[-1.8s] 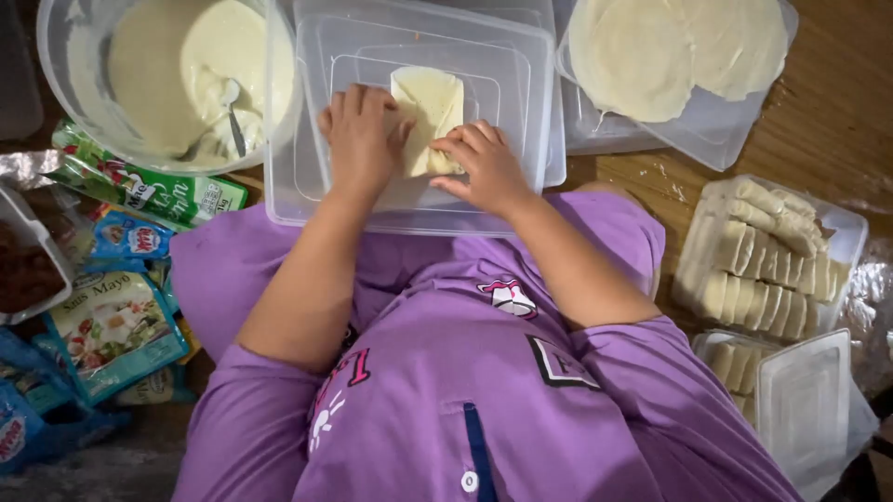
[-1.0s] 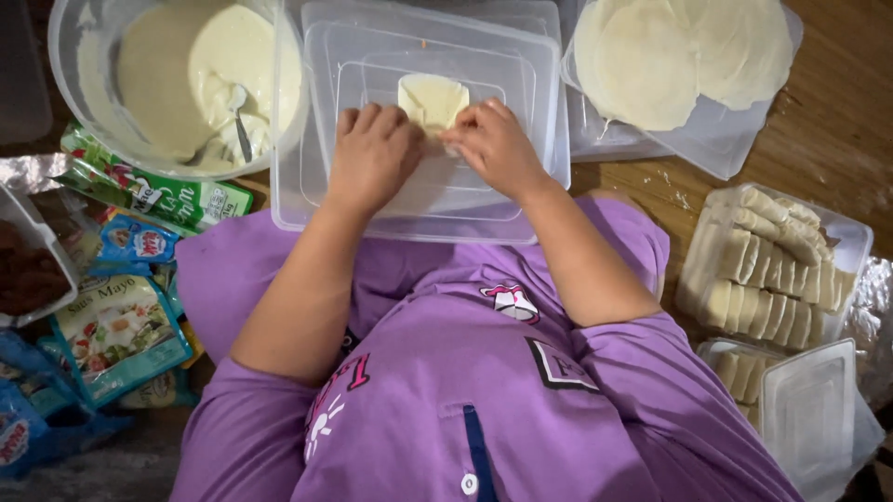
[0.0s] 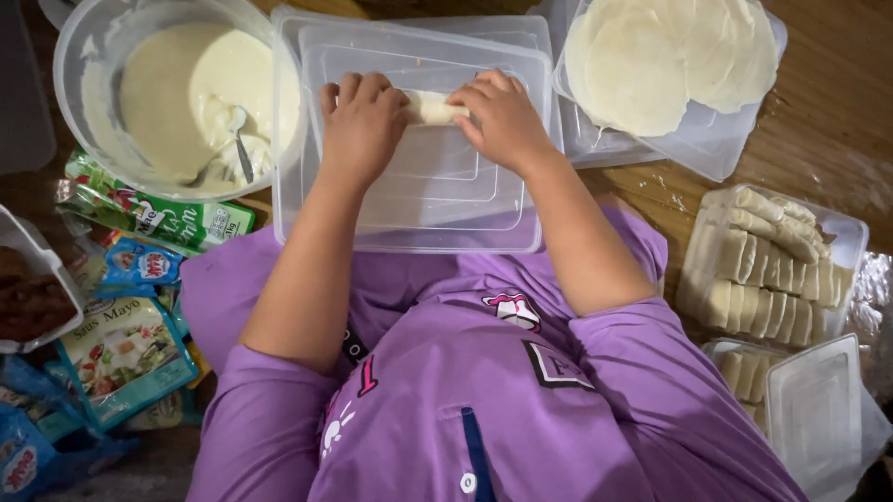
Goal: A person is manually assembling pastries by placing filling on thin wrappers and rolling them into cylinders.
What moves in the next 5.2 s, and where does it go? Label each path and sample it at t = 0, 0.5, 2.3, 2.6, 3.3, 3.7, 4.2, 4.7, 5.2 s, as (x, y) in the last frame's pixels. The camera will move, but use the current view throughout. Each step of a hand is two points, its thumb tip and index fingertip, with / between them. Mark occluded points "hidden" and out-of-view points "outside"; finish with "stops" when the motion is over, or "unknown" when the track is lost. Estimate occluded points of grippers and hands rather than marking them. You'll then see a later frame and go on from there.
rolled pastry: (434, 109) (436, 95) (852, 255) (836, 237) (824, 224) stops
left hand: (403, 115)/(398, 105) (412, 109)/(413, 75) unknown
right hand: (455, 120)/(450, 104) (448, 108)/(441, 73) (850, 267)/(868, 254) (854, 252)/(845, 231) (780, 86)/(775, 72) (646, 33)/(641, 12) (634, 61)/(641, 50) (624, 75)/(635, 66) (654, 75)/(664, 68)

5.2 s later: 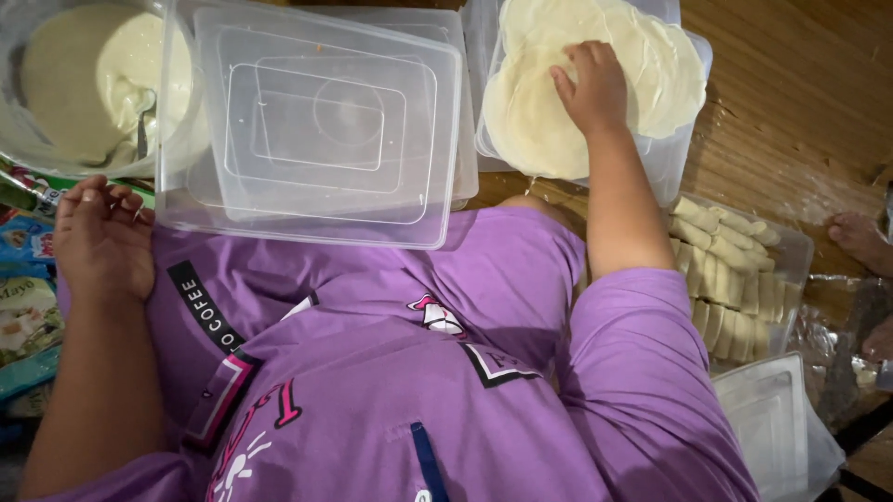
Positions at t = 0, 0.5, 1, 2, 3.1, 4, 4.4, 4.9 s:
thin oval pastry wrapper: (547, 117) (557, 116) (559, 114) (561, 113) (561, 120) (569, 121) (621, 143) (619, 249)
left hand: (100, 193)/(97, 185) (105, 187)/(102, 180) (105, 193)/(99, 184) (103, 190)/(101, 184) (561, 121)/(541, 65) (552, 152)/(569, 117) (610, 207)/(607, 167) (604, 227)/(599, 224)
right hand: (560, 67)/(571, 61) (508, 129)/(520, 126) (516, 131)/(524, 126) (526, 113)/(526, 118) (559, 86)/(550, 61) (573, 99)/(593, 97) (670, 142)/(648, 132) (663, 247)/(665, 236)

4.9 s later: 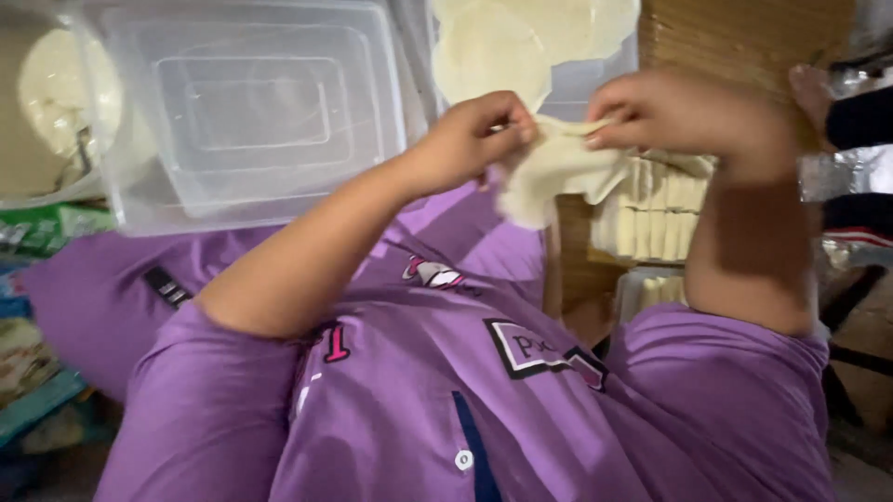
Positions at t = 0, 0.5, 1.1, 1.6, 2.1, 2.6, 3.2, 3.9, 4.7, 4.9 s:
thin oval pastry wrapper: (561, 165) (286, 87) (291, 125) (271, 109) stops
pinch of orange shredded filling: hidden hidden hidden hidden hidden hidden outside (297, 129) stops
left hand: (530, 135)/(526, 133) (200, 73)/(205, 78) (253, 171)/(251, 157) outside outside outside outside (248, 130)/(237, 106) (232, 125)/(239, 121) (225, 120)/(217, 98)
right hand: (590, 144)/(593, 136) (302, 78)/(318, 93) (319, 190)/(315, 171) outside outside outside outside (275, 129)/(246, 101) (268, 108)/(259, 86) (266, 87)/(264, 70)

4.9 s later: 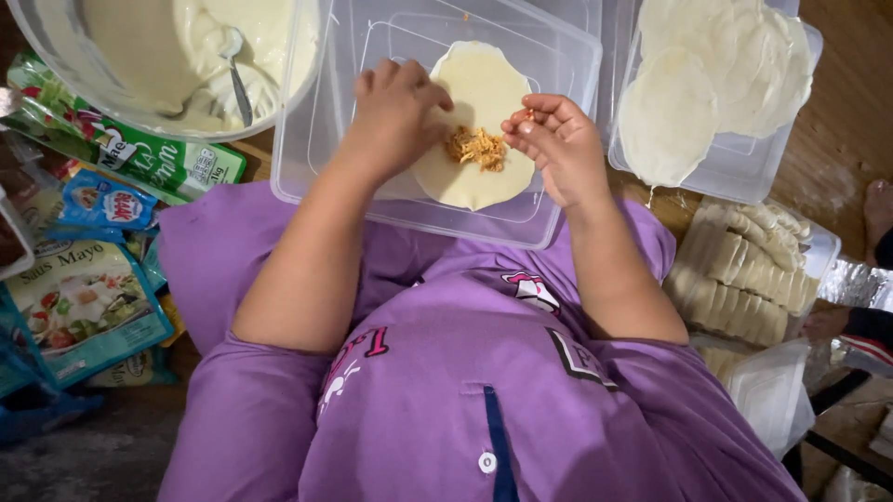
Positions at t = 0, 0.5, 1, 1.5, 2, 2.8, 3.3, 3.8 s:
metal spoon: (237, 77) (237, 77) (225, 31) (185, 99) (269, 102) (510, 83) (207, 79) (237, 107)
left hand: (444, 132)/(443, 106) outside outside outside outside (12, 4)/(11, 35) outside (355, 84)/(353, 83)

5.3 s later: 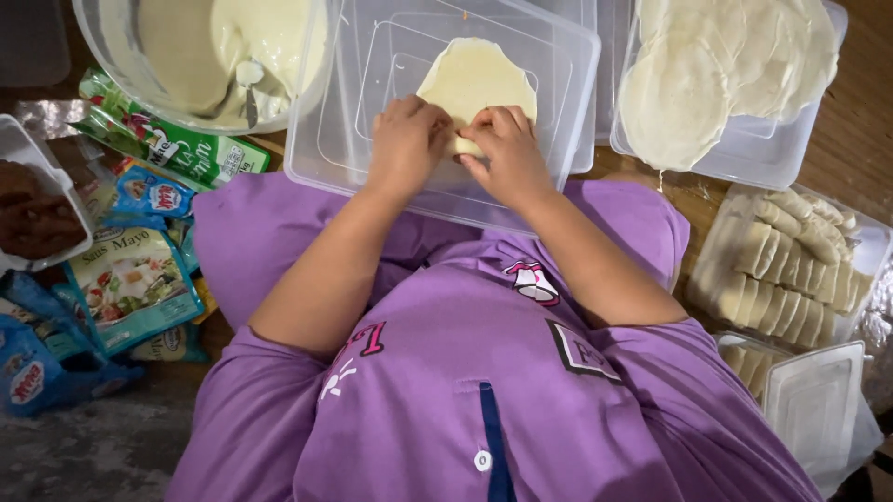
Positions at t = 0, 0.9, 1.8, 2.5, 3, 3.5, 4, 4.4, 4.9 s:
thin oval pastry wrapper: (474, 100) (489, 107) (480, 102) (481, 106) (485, 87) (486, 63) (495, 55) (507, 22) (553, 106)
left hand: (443, 133)/(440, 127) (466, 172)/(469, 139) (471, 173)/(486, 125) (467, 161)/(466, 133) (469, 116)/(462, 89) (463, 71)/(465, 58) (462, 80)/(461, 52) (469, 37)/(474, 17) (470, 78)/(533, 82)
right hand: (464, 159)/(461, 133) (524, 152)/(526, 148) (503, 107)/(516, 102) (477, 165)/(482, 129) (496, 117)/(495, 109) (505, 83)/(495, 71) (509, 86)/(506, 57) (522, 52)/(509, 24) (550, 83)/(545, 24)

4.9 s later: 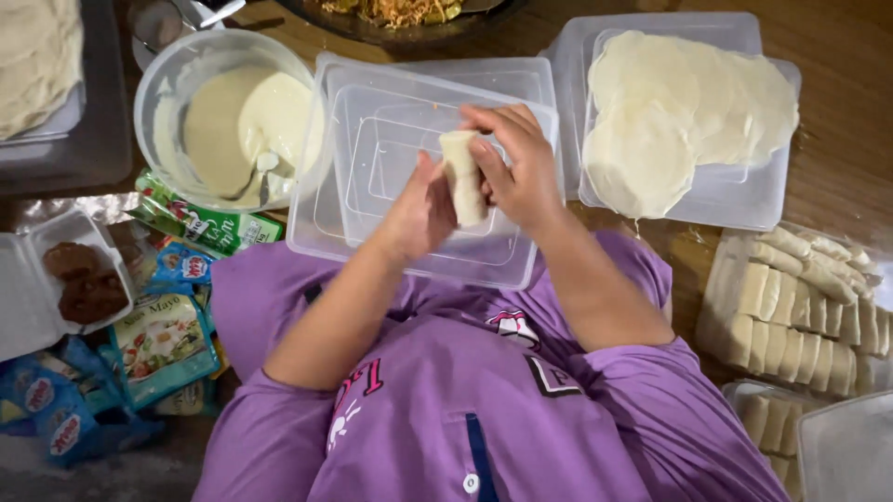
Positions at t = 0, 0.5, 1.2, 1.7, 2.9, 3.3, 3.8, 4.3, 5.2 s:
thin oval pastry wrapper: (465, 179) (602, 286) (869, 297) (877, 269) (875, 275) stops
thin round pastry wrapper: (639, 158) (639, 158) (639, 158) (639, 158) (642, 161) (657, 177) (654, 280) (509, 278) (459, 179)
clear rectangular plastic lid: (423, 173) (423, 173) (426, 169) (463, 157) (444, 156) (448, 158) stops
left hand: (425, 157)/(481, 155) (463, 223)/(565, 225) (466, 295)/(486, 258) (529, 273)/(531, 235) (363, 246)/(348, 238) (361, 253)/(353, 245) (579, 311)/(573, 245) (489, 270)/(494, 278) (466, 242)/(456, 221)
right hand: (465, 160)/(461, 117) (553, 317)/(558, 260) (855, 305)/(892, 304) (874, 293)/(873, 265) (670, 121)/(666, 108) (646, 158)/(655, 159) (667, 267)/(660, 255) (574, 269)/(550, 244) (526, 210)/(530, 210)

